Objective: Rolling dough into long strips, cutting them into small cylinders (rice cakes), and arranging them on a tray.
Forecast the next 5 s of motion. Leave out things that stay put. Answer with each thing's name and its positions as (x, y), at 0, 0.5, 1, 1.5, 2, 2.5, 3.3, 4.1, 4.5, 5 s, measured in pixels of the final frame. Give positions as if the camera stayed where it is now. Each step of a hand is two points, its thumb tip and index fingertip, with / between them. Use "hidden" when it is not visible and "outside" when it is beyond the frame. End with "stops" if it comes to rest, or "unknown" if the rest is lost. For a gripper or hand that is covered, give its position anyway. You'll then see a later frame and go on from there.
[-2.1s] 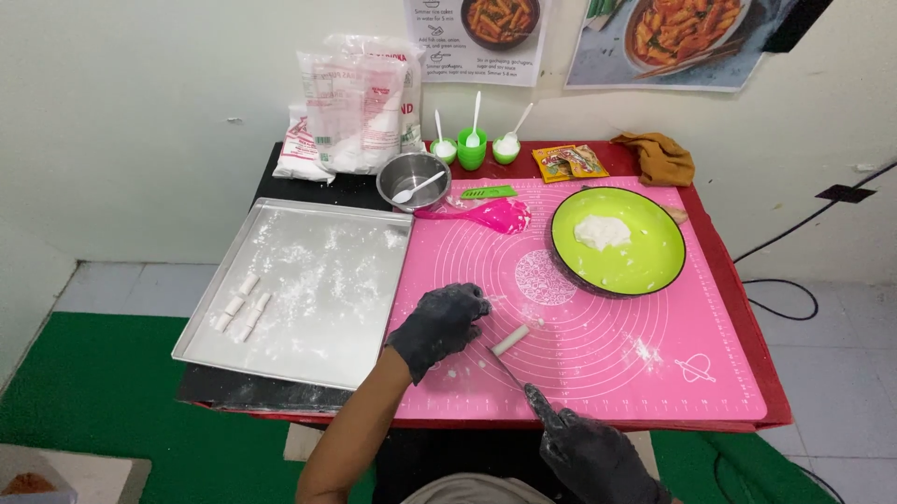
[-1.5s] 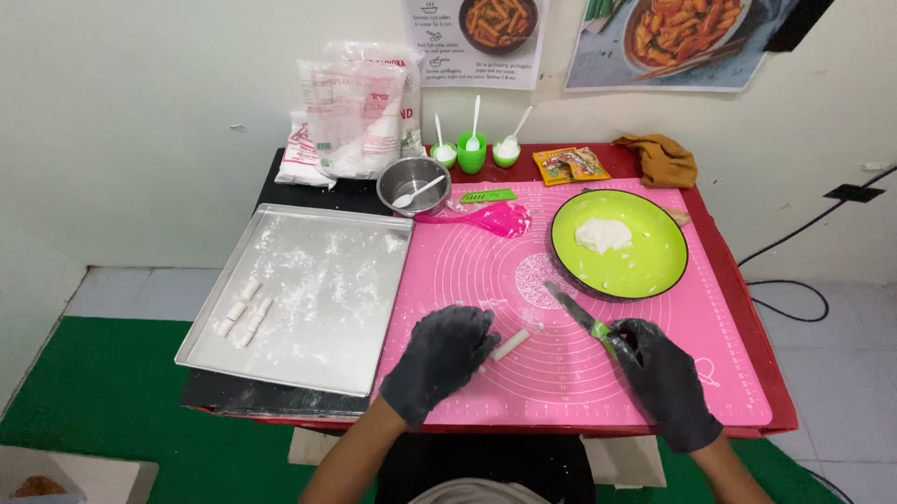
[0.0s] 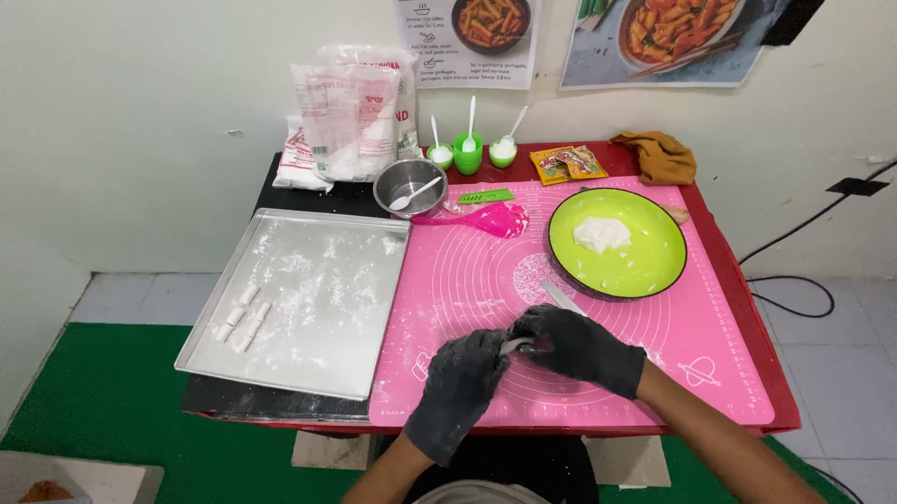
rolled white dough strip: (516, 343) (513, 349) (514, 354) (513, 355) (510, 355) (506, 343) (315, 304) (261, 249) stops
left hand: (505, 359)/(505, 339) (500, 357)/(506, 343) (503, 364)/(504, 343) (504, 365)/(506, 341) (501, 363)/(503, 339) (503, 353)/(501, 327) (316, 320)/(297, 304) (262, 257)/(253, 250) (248, 254)/(249, 252) (256, 258)/(257, 256)
right hand: (517, 354)/(511, 341) (513, 358)/(508, 344) (513, 366)/(506, 346) (510, 365)/(509, 349) (508, 365)/(508, 352) (510, 350)/(507, 340) (320, 307)/(315, 293) (259, 249)/(259, 241) (263, 257)/(255, 245) (271, 239)/(260, 237)

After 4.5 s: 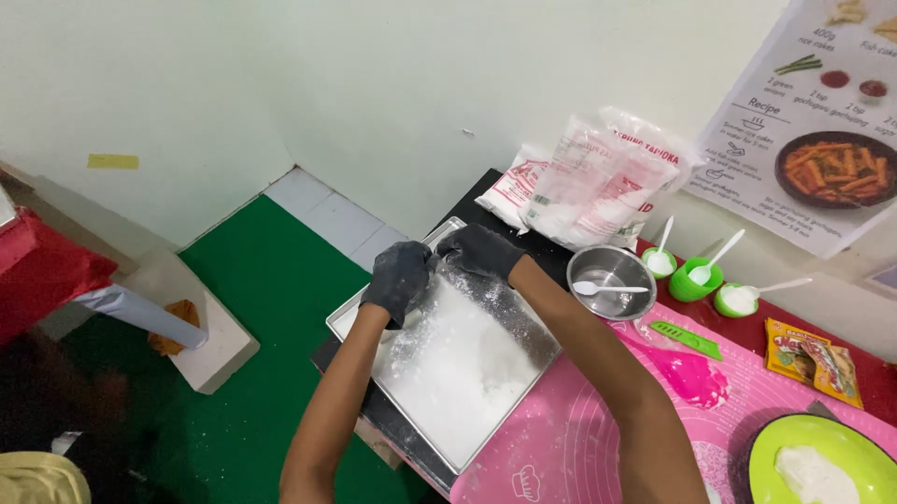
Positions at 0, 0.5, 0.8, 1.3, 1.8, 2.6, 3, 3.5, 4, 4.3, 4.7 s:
knife with green patterned handle: outside outside outside outside outside outside outside outside outside (552, 381) (476, 288)
left hand: (433, 263)/(433, 259) (433, 263)/(434, 259) (435, 262)/(434, 260) (442, 262)/(441, 258) (435, 255)/(435, 249) (445, 257)/(452, 248) (446, 257)/(457, 249) (444, 253)/(454, 237) (442, 248)/(450, 237) (435, 246)/(443, 232) (438, 248)/(442, 242)
right hand: (437, 261)/(436, 245) (453, 251)/(445, 243) (455, 252)/(450, 244) (450, 256)/(446, 253) (452, 253)/(450, 254) (497, 268)/(486, 252) outside/(710, 496) outside outside (567, 410)/(558, 367) (485, 302)/(487, 284)

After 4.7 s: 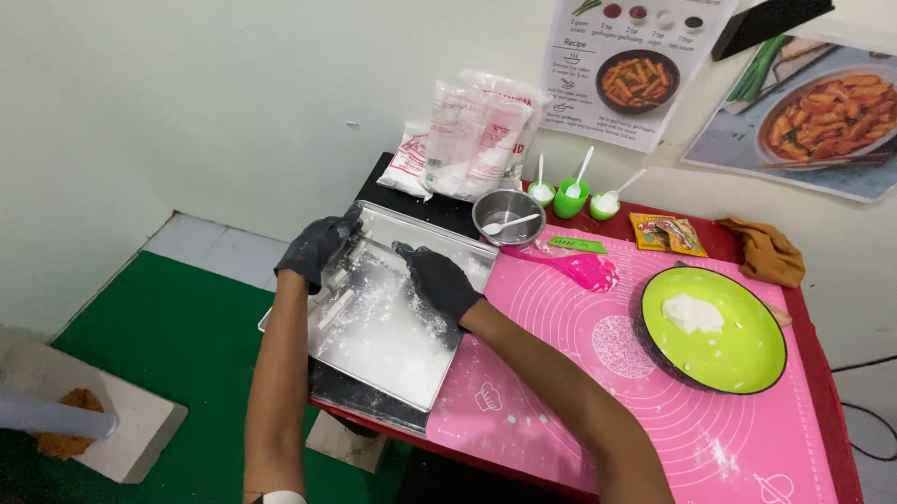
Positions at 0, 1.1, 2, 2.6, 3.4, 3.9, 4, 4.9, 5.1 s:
knife with green patterned handle: (398, 258) (393, 260) (397, 253) (463, 259) (658, 374) stops
left hand: (351, 223)/(354, 220) (348, 222)/(355, 217) (348, 219)/(352, 218) (353, 217)/(354, 208) (573, 348)/(577, 328) (566, 346)/(571, 329) (567, 344)/(570, 328) (562, 340)/(568, 318) (560, 340)/(563, 321)
right hand: (410, 269)/(407, 253) (402, 267)/(398, 253) (402, 260)/(394, 240) (468, 272)/(464, 259) (657, 391)/(659, 378) (627, 412)/(614, 386) (603, 407)/(595, 391) (695, 308)/(694, 295) (693, 321)/(678, 310)

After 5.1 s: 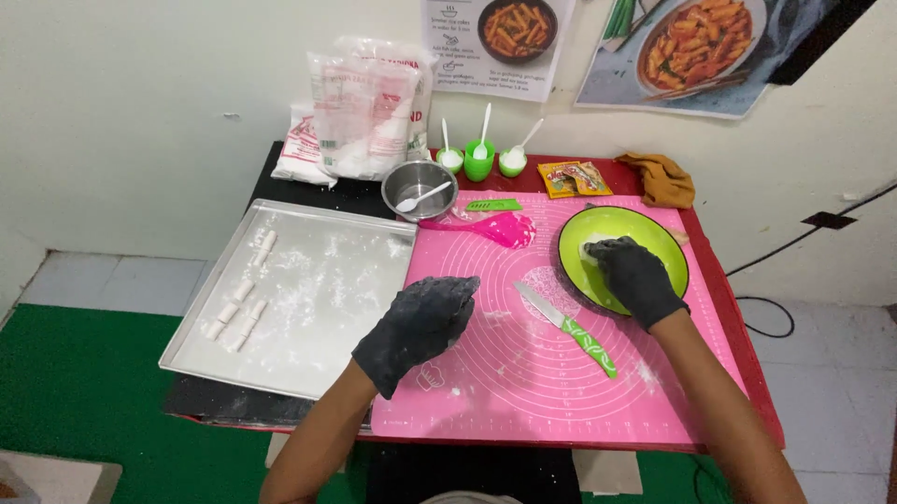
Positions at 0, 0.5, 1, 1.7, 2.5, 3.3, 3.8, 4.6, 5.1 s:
left hand: (477, 311)/(476, 292) (479, 306)/(477, 287) (466, 307)/(470, 281) (459, 318)/(470, 295) (456, 325)/(463, 304) (455, 328)/(462, 301) (456, 319)/(463, 297) stops
right hand: (600, 263)/(586, 254) (598, 270)/(586, 264) (592, 268)/(588, 262) (532, 350)/(510, 324) (529, 381)/(514, 374) (543, 386)/(522, 368) (597, 251)/(593, 243) (587, 261)/(581, 254) (600, 243)/(597, 231)

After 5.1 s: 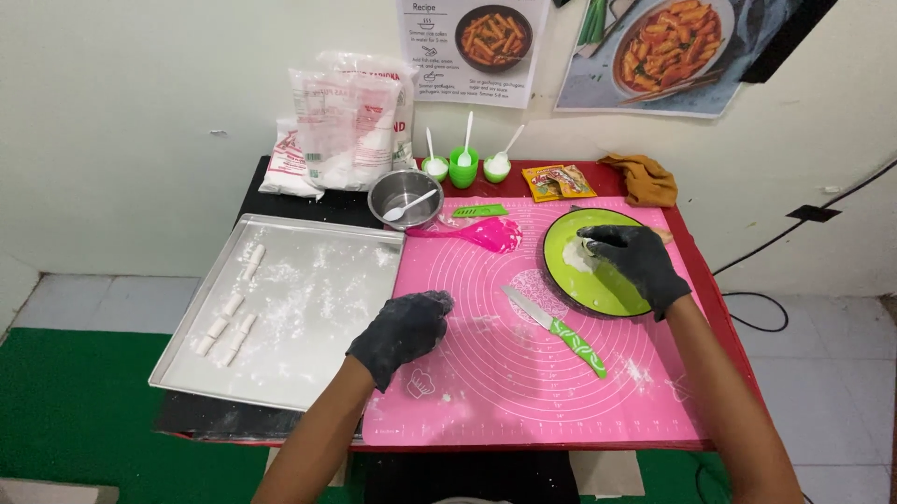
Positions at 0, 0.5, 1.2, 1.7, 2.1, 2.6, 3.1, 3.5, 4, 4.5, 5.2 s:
small lump of white dough: hidden hidden hidden hidden hidden (597, 246) (535, 253) (483, 259) hidden hidden hidden
left hand: (448, 325)/(449, 303) (441, 332)/(445, 304) (451, 320)/(456, 300) (582, 319)/(568, 231) (584, 321)/(563, 230) (563, 223)/(564, 206) (501, 217)/(521, 218) (474, 214)/(506, 219) (413, 207)/(484, 190) (420, 219)/(475, 196) (479, 221)/(501, 213)
right hand: (586, 246)/(583, 234) (588, 272)/(563, 256) (583, 273)/(567, 262) (578, 274)/(566, 263) (580, 280)/(574, 275) (614, 234)/(615, 222) (495, 264)/(503, 248) (495, 275)/(488, 265) (454, 269)/(466, 260) (522, 219)/(519, 259) (516, 239)/(506, 213)

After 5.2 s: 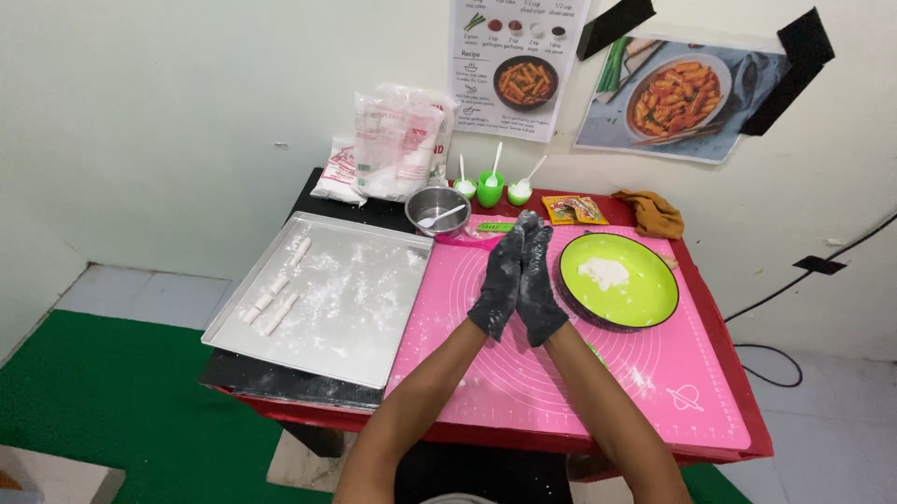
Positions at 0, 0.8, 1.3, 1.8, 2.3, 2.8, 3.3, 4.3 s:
left hand: (509, 222)/(528, 218) (458, 212)/(499, 201) (524, 219)/(522, 206) (521, 223)/(524, 213) (495, 202)/(517, 202) (461, 209)/(471, 234) (487, 211)/(503, 210) (464, 208)/(526, 204)
right hand: (538, 245)/(531, 222) (556, 217)/(544, 235) (549, 227)/(540, 241) (548, 223)/(544, 243) (497, 247)/(503, 242) (535, 237)/(524, 218) (532, 242)/(519, 230) (524, 234)/(523, 237)

